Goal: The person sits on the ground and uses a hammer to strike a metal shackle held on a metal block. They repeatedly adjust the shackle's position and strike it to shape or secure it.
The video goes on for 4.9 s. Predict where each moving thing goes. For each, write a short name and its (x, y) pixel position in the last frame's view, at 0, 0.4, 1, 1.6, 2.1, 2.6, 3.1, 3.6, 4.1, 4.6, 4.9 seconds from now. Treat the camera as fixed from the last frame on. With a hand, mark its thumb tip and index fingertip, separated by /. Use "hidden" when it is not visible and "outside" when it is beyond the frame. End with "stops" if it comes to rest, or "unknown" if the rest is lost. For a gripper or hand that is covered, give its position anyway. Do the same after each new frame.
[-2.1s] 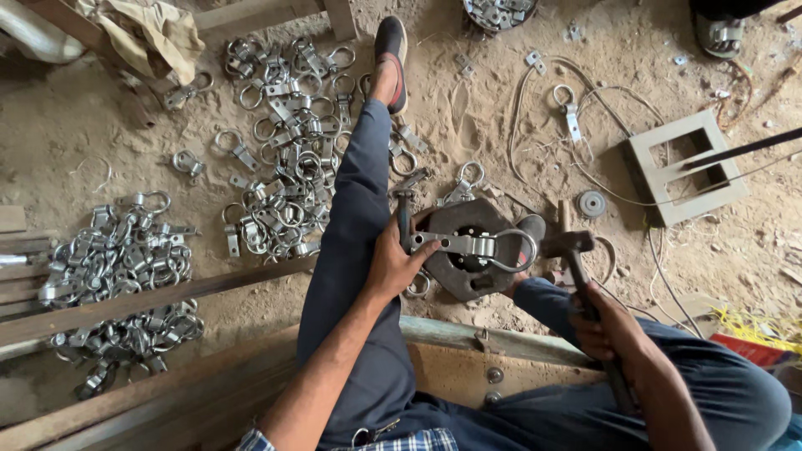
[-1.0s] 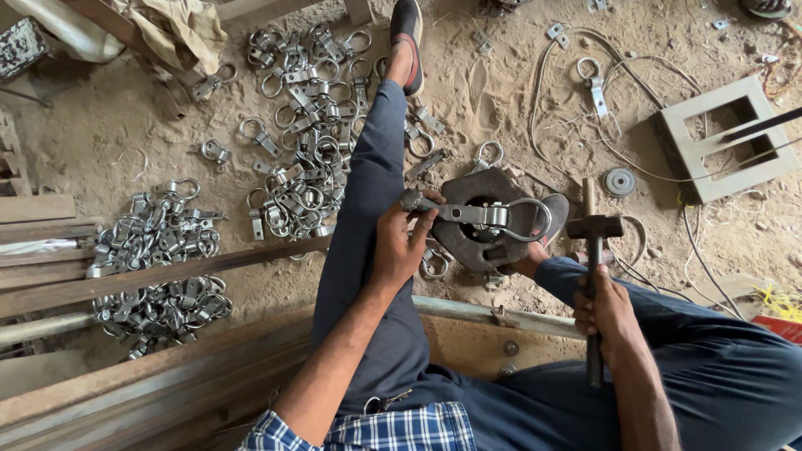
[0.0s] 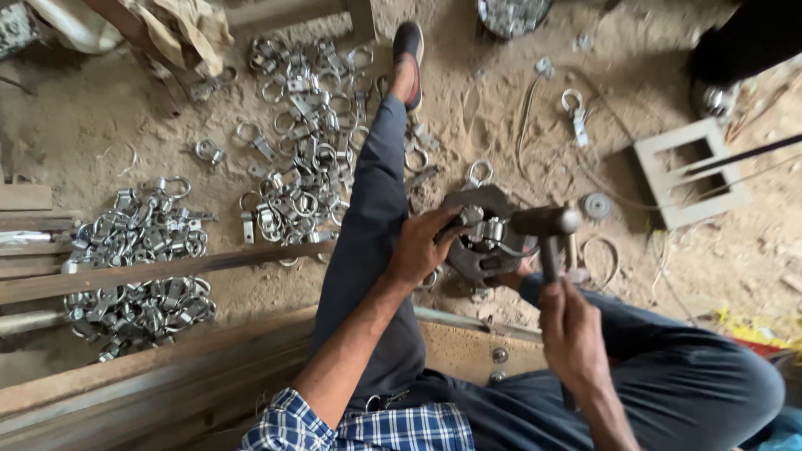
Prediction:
hammer with dark metal handle: (551, 263) (591, 254) (563, 312) (569, 309) (568, 309) (566, 299) (509, 229) (560, 308) (567, 315) (546, 280) (672, 304)
steel shackle with ring and long strap: (491, 231) (489, 236) (493, 236) (491, 231) (493, 232) (492, 237) (488, 232) (493, 235) (499, 231) (496, 238) (496, 246)
blue steel chisel with mushroomed head: (461, 223) (457, 222) (420, 210) (426, 207) (430, 203) (447, 209) (456, 212) (428, 208) (436, 215) (458, 228) (465, 232)
left hand: (461, 232)/(460, 213) (459, 229)/(460, 218) (439, 218)/(439, 210) (446, 212)/(447, 206) (449, 211)/(448, 203) (458, 219)/(449, 211) (460, 230)/(460, 209) (442, 209)/(444, 202) (456, 224)/(456, 211) (463, 235)/(460, 218) (463, 248)/(465, 226)
right hand: (556, 289)/(543, 309) (539, 305)/(537, 281) (583, 313)/(547, 329) (588, 312)/(551, 327) (589, 313)/(549, 327) (567, 313)/(545, 334) (514, 277)/(517, 275) (576, 318)/(545, 337) (585, 323)/(551, 343) (546, 307)/(542, 316) (551, 296)/(553, 286)

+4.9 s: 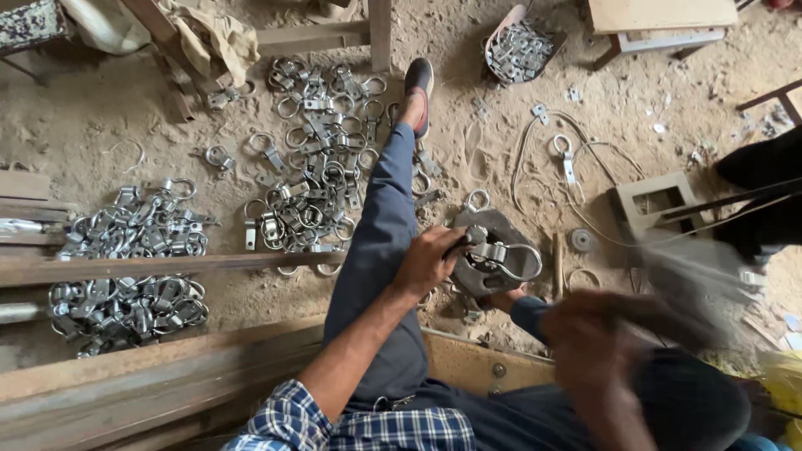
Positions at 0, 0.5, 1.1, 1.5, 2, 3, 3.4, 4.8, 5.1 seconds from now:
hammer with dark metal handle: (658, 307) (563, 304) (573, 332) (543, 314) (523, 236) (563, 322) (557, 319) (560, 312) (564, 332)
steel shackle with ring and long strap: (495, 254) (501, 239) (501, 241) (500, 246) (499, 242) (501, 235) (499, 236) (492, 241) (500, 236)
blue steel chisel with mushroomed head: (466, 241) (449, 223) (446, 212) (465, 219) (474, 225) (444, 208) (448, 208) (445, 208) (438, 219)
left hand: (464, 255)/(467, 234) (463, 231)/(464, 223) (461, 220)/(462, 215) (471, 231)/(463, 222) (470, 243)/(472, 223) (460, 216)/(462, 208) (463, 219)/(464, 210) (462, 217)/(461, 210) (457, 230)/(454, 217)
right hand: (548, 300)/(548, 291) (586, 319)/(543, 333) (595, 349)/(552, 358) (545, 327)/(534, 353) (525, 280)/(527, 273) (574, 330)/(547, 345) (574, 324)/(540, 344) (580, 327)/(543, 343) (583, 346)/(547, 356)

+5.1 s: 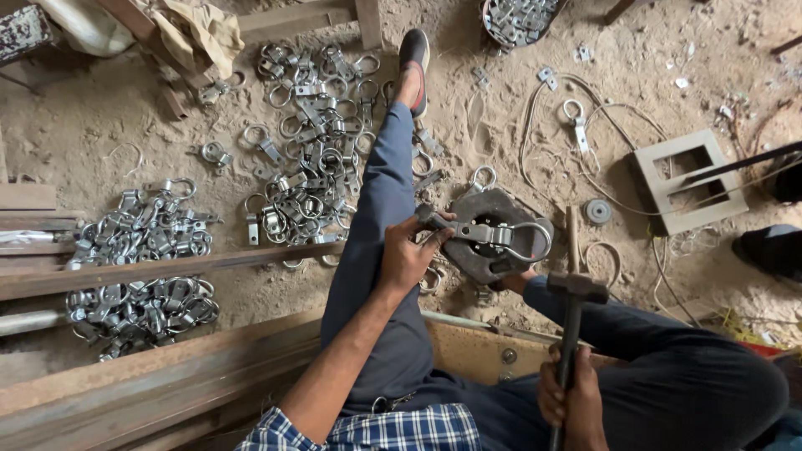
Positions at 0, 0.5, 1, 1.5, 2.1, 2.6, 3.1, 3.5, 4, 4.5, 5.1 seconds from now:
hammer with dark metal handle: (570, 332) (568, 326) (544, 305) (520, 247) (578, 333) (563, 323) (747, 384) (547, 291) (584, 320) (576, 314) (572, 314)
blue steel chisel with mushroomed head: (432, 219) (437, 223) (457, 226) (459, 213) (431, 216) (448, 216) (464, 225) (463, 224) (484, 339) (474, 371) (468, 374)
left hand: (453, 230)/(450, 217) (459, 232)/(456, 216) (461, 239)/(460, 220) (462, 242)/(458, 233) (452, 224)/(449, 213) (462, 227)/(456, 214) (463, 234)/(461, 214) (460, 235)/(457, 217) (463, 350)/(471, 337) (460, 380)/(452, 362) (481, 341)/(485, 326)
right hand: (590, 347)/(552, 357) (588, 337)/(549, 352) (545, 326)/(534, 348) (520, 299)/(530, 286) (593, 355)/(556, 368) (572, 348)/(546, 363) (577, 289)/(583, 279) (558, 322)/(533, 317) (601, 323)/(565, 336) (595, 317)/(559, 333) (584, 321)/(557, 333)

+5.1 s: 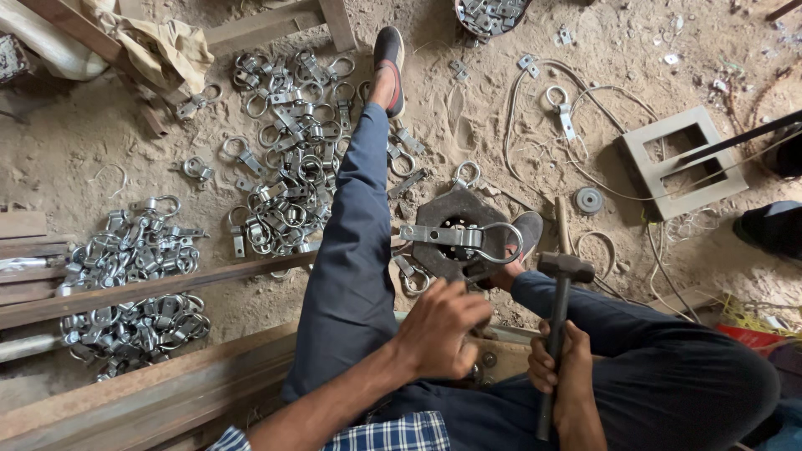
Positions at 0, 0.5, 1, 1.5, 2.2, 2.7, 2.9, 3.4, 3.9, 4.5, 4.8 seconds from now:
hammer with dark metal handle: (558, 313) (557, 316) (553, 311) (545, 258) (543, 249) (546, 253) (546, 252) (545, 248) (542, 243) (556, 250) (572, 252)
steel shackle with ring and long strap: (466, 237) (456, 240) (448, 241) (465, 248) (469, 259) (464, 256) (472, 257) (475, 260) (469, 249) (463, 232) (463, 232)
left hand: (462, 346)/(467, 330) (514, 250)/(503, 234) (411, 246)/(410, 249) (450, 254)/(448, 214) (442, 277)/(454, 262) (448, 284)/(454, 276) (447, 297)/(455, 286) (441, 292)/(462, 264) (437, 269)/(454, 253) (454, 300)/(461, 275) (442, 392)/(439, 367)
right hand: (571, 319)/(543, 332) (567, 320)/(543, 331) (560, 315)/(537, 330) (525, 269)/(523, 271) (521, 270)/(517, 267) (521, 271)/(517, 271) (531, 266)/(520, 267) (521, 259)/(517, 261) (526, 264)/(520, 265) (549, 261)/(534, 267) (557, 260)/(544, 270)

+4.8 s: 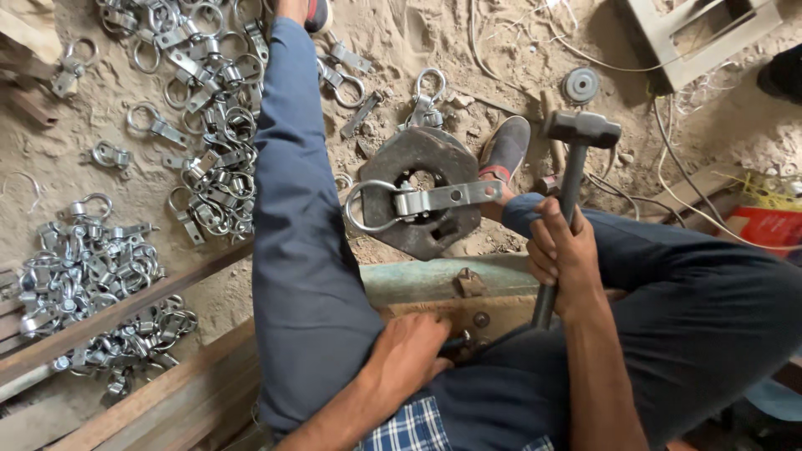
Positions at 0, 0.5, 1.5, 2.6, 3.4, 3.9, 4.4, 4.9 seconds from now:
hammer with dark metal handle: (570, 185) (581, 186) (578, 174) (599, 229) (535, 242) (627, 225) (519, 228) (526, 215)
steel shackle with ring and long strap: (421, 202) (421, 202) (429, 196) (414, 201) (407, 217) (423, 202) (442, 221) (429, 234)
blue steel chisel with mushroomed head: (451, 345) (435, 247) (437, 201) (478, 194) (475, 203) (461, 185) (426, 167) (379, 223)
left hand: (444, 364)/(436, 339) (445, 266)/(447, 252) (467, 194)/(450, 173) (478, 204)/(474, 169) (487, 203)/(474, 177) (482, 199)/(474, 183) (461, 173)/(455, 164) (405, 223)/(392, 213)
right hand: (551, 201)/(537, 213) (561, 202)/(558, 223) (574, 195)/(556, 209) (608, 264)/(585, 276) (556, 291)/(577, 282) (565, 286)/(572, 282) (482, 255)/(488, 259) (501, 237)/(495, 246)

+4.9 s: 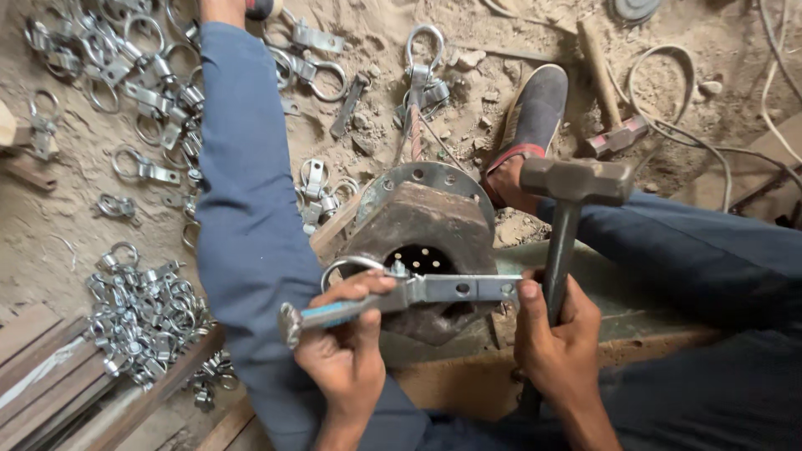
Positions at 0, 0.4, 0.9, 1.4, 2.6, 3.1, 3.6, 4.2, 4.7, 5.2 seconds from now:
hammer with dark metal handle: (561, 244) (609, 269) (609, 262) (587, 219) (581, 216) (625, 372) (578, 395) (584, 399) (708, 280) (651, 236)
steel shackle with ring and long strap: (424, 288) (416, 303) (418, 307) (408, 282) (411, 278) (390, 291) (397, 283) (415, 261) (401, 281) (401, 281)
blue steel chisel with mushroomed head: (341, 311) (338, 366) (348, 376) (426, 342) (463, 322) (472, 314) (490, 308) (498, 285) (434, 336) hidden
left hand: (375, 309)/(358, 291) (374, 363)/(364, 339) (390, 372)/(375, 349) (455, 328)/(441, 309) (488, 311)/(479, 290) (468, 310)/(469, 300) (490, 295)/(497, 281) (503, 285)/(497, 268) (453, 348)/(448, 325) (458, 376)/(457, 380)
right hand: (525, 282)/(518, 287) (532, 296)/(533, 292) (536, 290)/(535, 286) (529, 250)/(538, 260) (523, 249)/(528, 242) (612, 425)/(580, 409) (576, 450)/(605, 442) outside/(612, 442) (725, 301)/(664, 309) (668, 228)/(628, 251)

